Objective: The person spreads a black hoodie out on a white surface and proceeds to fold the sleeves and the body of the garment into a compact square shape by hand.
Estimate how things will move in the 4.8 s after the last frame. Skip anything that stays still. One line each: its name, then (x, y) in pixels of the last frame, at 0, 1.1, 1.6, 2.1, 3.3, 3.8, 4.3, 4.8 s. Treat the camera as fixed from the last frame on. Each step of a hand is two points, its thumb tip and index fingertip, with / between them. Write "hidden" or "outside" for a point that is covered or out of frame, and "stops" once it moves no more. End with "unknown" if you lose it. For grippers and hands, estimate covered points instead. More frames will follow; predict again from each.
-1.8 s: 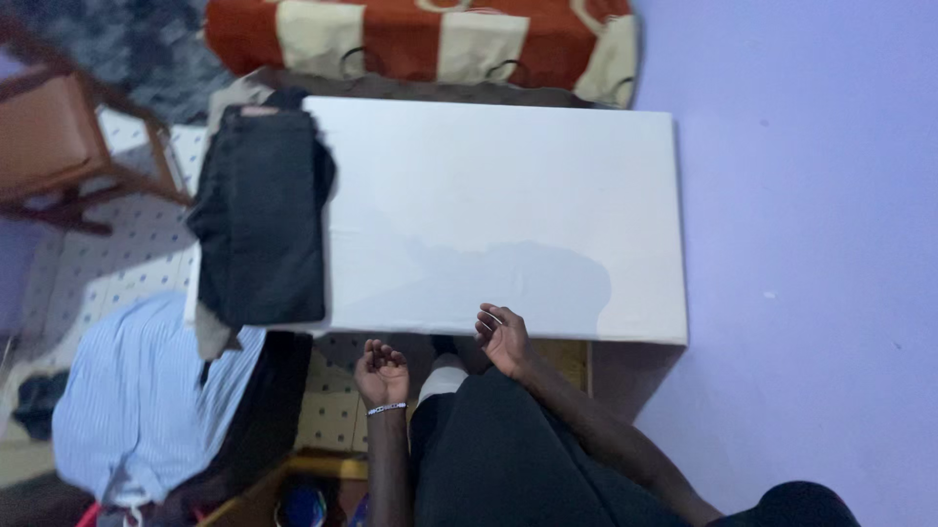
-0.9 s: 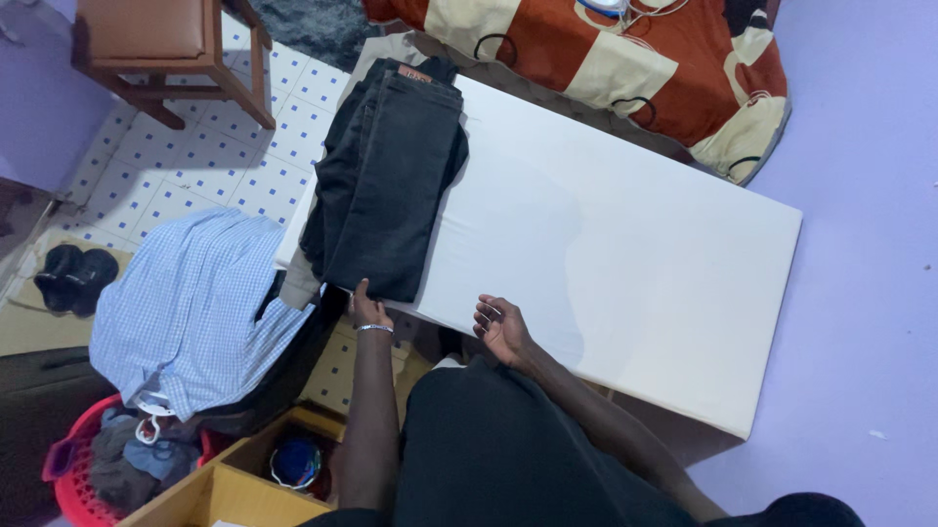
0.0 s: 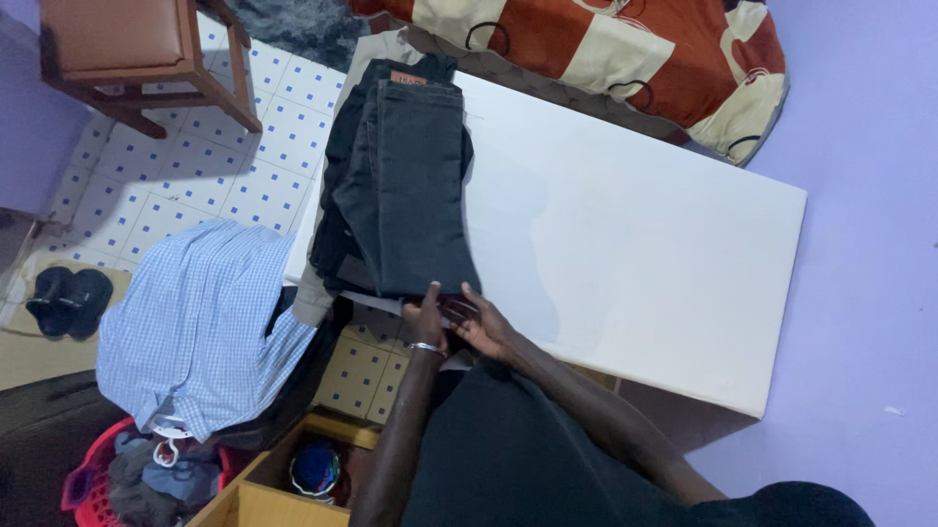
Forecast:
black hoodie with white lightning print: hidden hidden hidden hidden (361, 191) (374, 164) (375, 160) (317, 213)
folded dark grey jeans: (416, 187) (418, 201) (435, 186) (444, 178) (442, 178) (443, 175) (440, 164) (426, 160)
left hand: (434, 285)/(422, 294) (361, 262)/(324, 241) (398, 256)/(388, 246) (363, 249)/(340, 242) (371, 230)/(346, 225) (394, 237)/(379, 236) (366, 196)/(365, 198) (283, 188)/(291, 155)
right hand: (465, 289)/(456, 300) (418, 338)/(417, 351) (380, 233)/(414, 223) (404, 229)/(431, 219) (404, 223)/(432, 225) (408, 220)/(423, 214) (415, 210)/(439, 214) (390, 221)/(395, 182)

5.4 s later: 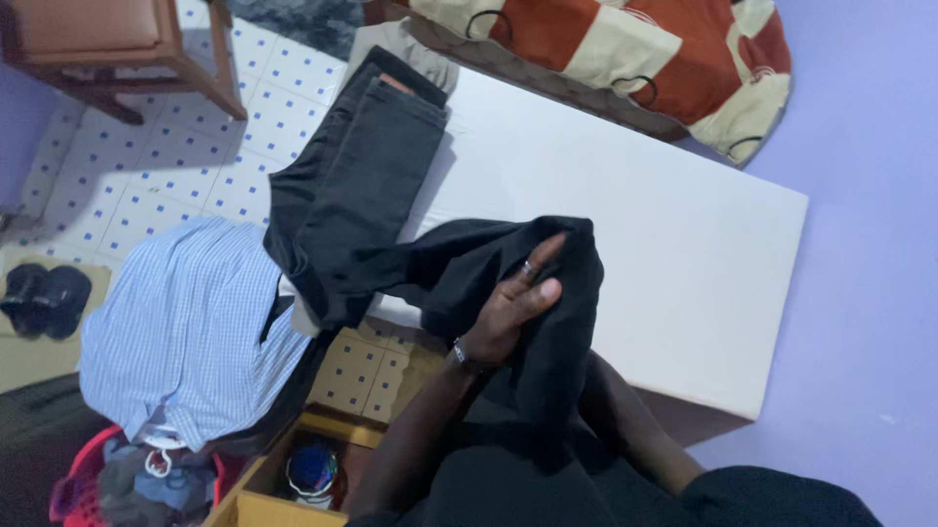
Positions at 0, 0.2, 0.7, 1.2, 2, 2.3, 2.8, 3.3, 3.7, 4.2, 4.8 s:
black hoodie with white lightning print: (513, 293) (553, 279) (623, 294) (643, 304) (665, 328) (676, 332) (672, 335) (724, 310) (678, 321) (629, 332) (580, 279)
left hand: (552, 286)/(569, 239) (589, 254)/(597, 211) (555, 285)/(558, 262) (644, 352)/(656, 360) (636, 399)/(640, 393) (723, 426)/(723, 395) (588, 346)/(596, 328) (584, 247)/(588, 234) (554, 268)/(544, 251) (559, 308)/(517, 311) (472, 250)/(467, 212)
right hand: (483, 281)/(478, 261) (543, 294)/(532, 282) (882, 307)/(865, 296) (648, 345)/(628, 349) (722, 408)/(732, 366) (703, 373)/(697, 357) (774, 375)/(756, 356) (921, 353)/(908, 333) (819, 351)/(811, 345) (699, 418)/(685, 396) (680, 467)/(643, 426)

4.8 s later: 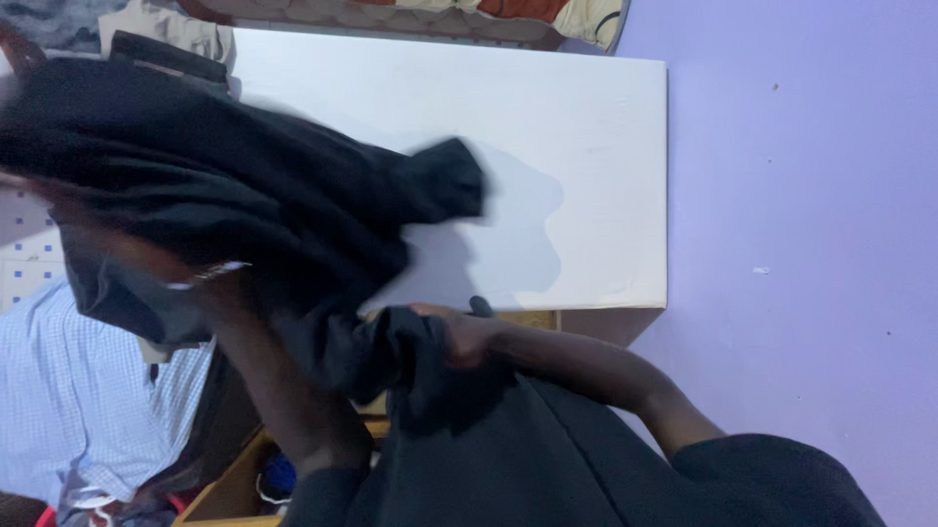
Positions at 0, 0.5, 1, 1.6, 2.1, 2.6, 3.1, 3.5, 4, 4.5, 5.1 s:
black hoodie with white lightning print: (249, 198) (415, 179) (452, 191) (445, 187) (445, 181) (428, 189) (416, 189) (405, 194) (410, 227) (418, 210) (444, 210)
left hand: (106, 204)/(106, 166) (461, 94)/(456, 57) (380, 271)/(351, 272) (351, 269)/(340, 278) (339, 230)/(328, 226) (402, 279)/(401, 260) (353, 279)/(354, 262) (307, 296)/(308, 282) (322, 308)/(320, 274) (312, 224)/(315, 220) (352, 233)/(359, 216)
right hand: (418, 353)/(382, 325) (594, 235)/(580, 222) (605, 253)/(620, 251) (641, 232)/(630, 222) (609, 265)/(621, 251) (612, 266)/(624, 247) (552, 289)/(556, 283) (540, 310)/(543, 303) (534, 353)/(545, 322) (590, 271)/(579, 258) (595, 259)/(582, 254)

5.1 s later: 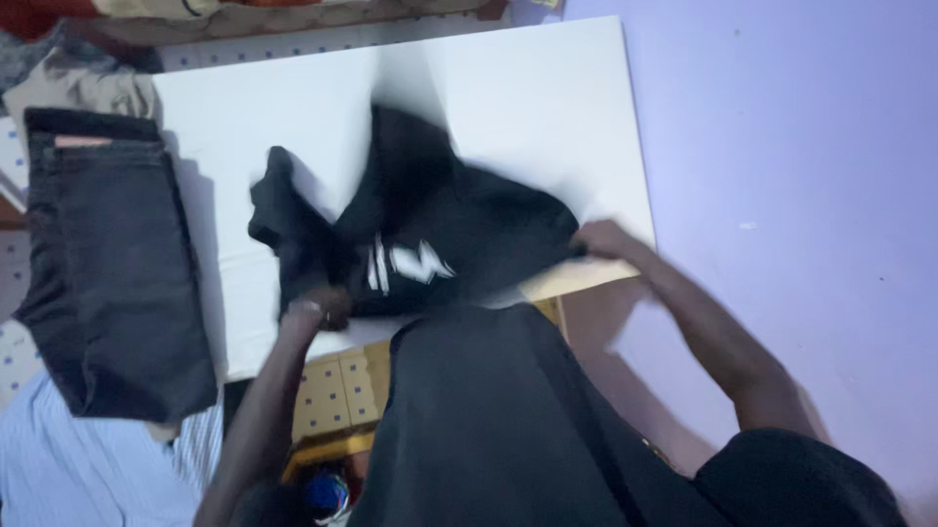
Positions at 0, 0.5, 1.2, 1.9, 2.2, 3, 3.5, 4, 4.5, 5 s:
black hoodie with white lightning print: (418, 234) (406, 145) (415, 169) (422, 201) (427, 203) (430, 207) (456, 190) (467, 181) (459, 184) (456, 188)
left hand: (328, 282)/(331, 262) (188, 219)/(173, 205) (292, 286)/(299, 277) (314, 353)/(324, 332) (320, 361)/(317, 347) (388, 348)/(396, 333) (562, 301)/(558, 262) (628, 258)/(629, 240) (655, 255)/(652, 239) (658, 251)/(653, 242)
right hand: (583, 248)/(568, 245) (668, 88)/(652, 86) (604, 213)/(582, 202) (614, 271)/(607, 268) (616, 266)/(618, 275) (615, 296)/(617, 284) (631, 267)/(634, 263) (647, 195)/(642, 208) (624, 76)/(633, 85) (619, 47)/(629, 43)

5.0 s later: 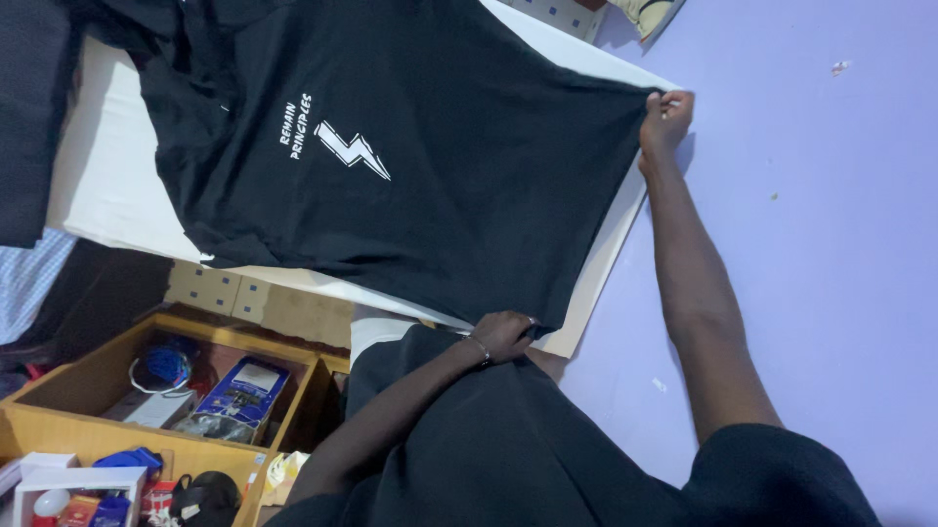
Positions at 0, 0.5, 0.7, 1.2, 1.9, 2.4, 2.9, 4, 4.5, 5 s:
black hoodie with white lightning print: (374, 139) (374, 140) (374, 145) (373, 146) (368, 147) (367, 149) (369, 143) (350, 137) (355, 137) (359, 135)
left hand: (528, 339)/(534, 324) (547, 325)/(550, 313) (556, 327)/(556, 316) (534, 344)/(549, 343) (276, 280)/(282, 255) (260, 275)/(282, 261) (389, 309)/(404, 297) (514, 329)/(512, 322) (513, 347)/(520, 342) (521, 350)/(530, 346)
right hand: (651, 96)/(663, 99) (660, 79)/(673, 76) (656, 87)/(669, 85) (619, 108)/(625, 104) (394, 305)/(388, 282) (382, 326)/(378, 316) (452, 333)/(451, 317) (528, 312)/(543, 294) (589, 195)/(587, 188) (634, 178)/(648, 155)

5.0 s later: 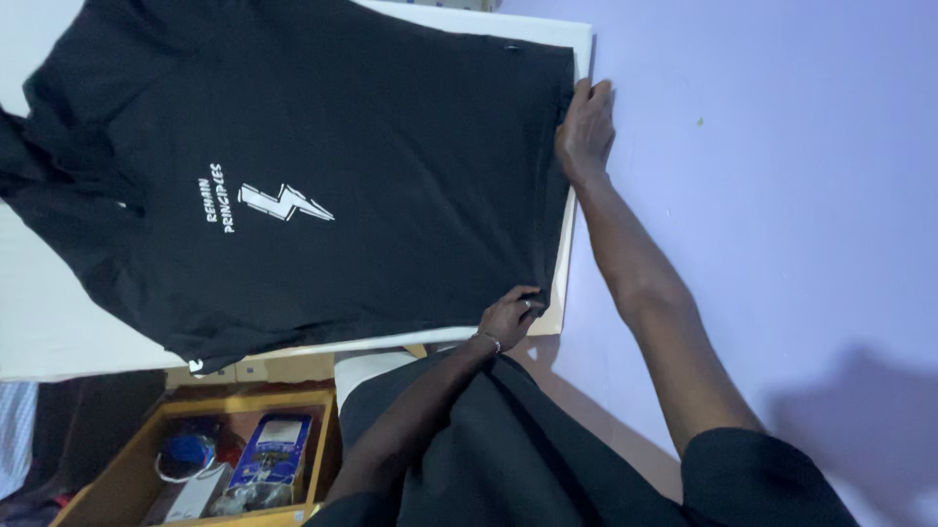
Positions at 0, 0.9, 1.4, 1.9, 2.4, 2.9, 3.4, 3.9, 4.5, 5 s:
black hoodie with white lightning print: (300, 176) (294, 172) (284, 179) (294, 179) (270, 184) (265, 185) (258, 178) (251, 178) (246, 168) (254, 164)
left hand: (534, 317)/(541, 309) (530, 315)/(540, 306) (533, 322)/(536, 319) (371, 215)/(354, 178) (314, 240)/(289, 200) (150, 270)/(93, 242) (272, 213)/(248, 165) (98, 136)/(36, 92) (276, 160)/(284, 117) (262, 75)/(246, 18)
right hand: (576, 117)/(581, 90) (559, 37)/(575, 43) (540, 34)/(554, 25) (423, 185)/(432, 140) (386, 199)/(396, 160) (316, 234)/(314, 195) (305, 240)/(300, 198) (306, 240)/(303, 198) (296, 241)/(292, 197) (298, 240)/(292, 195)

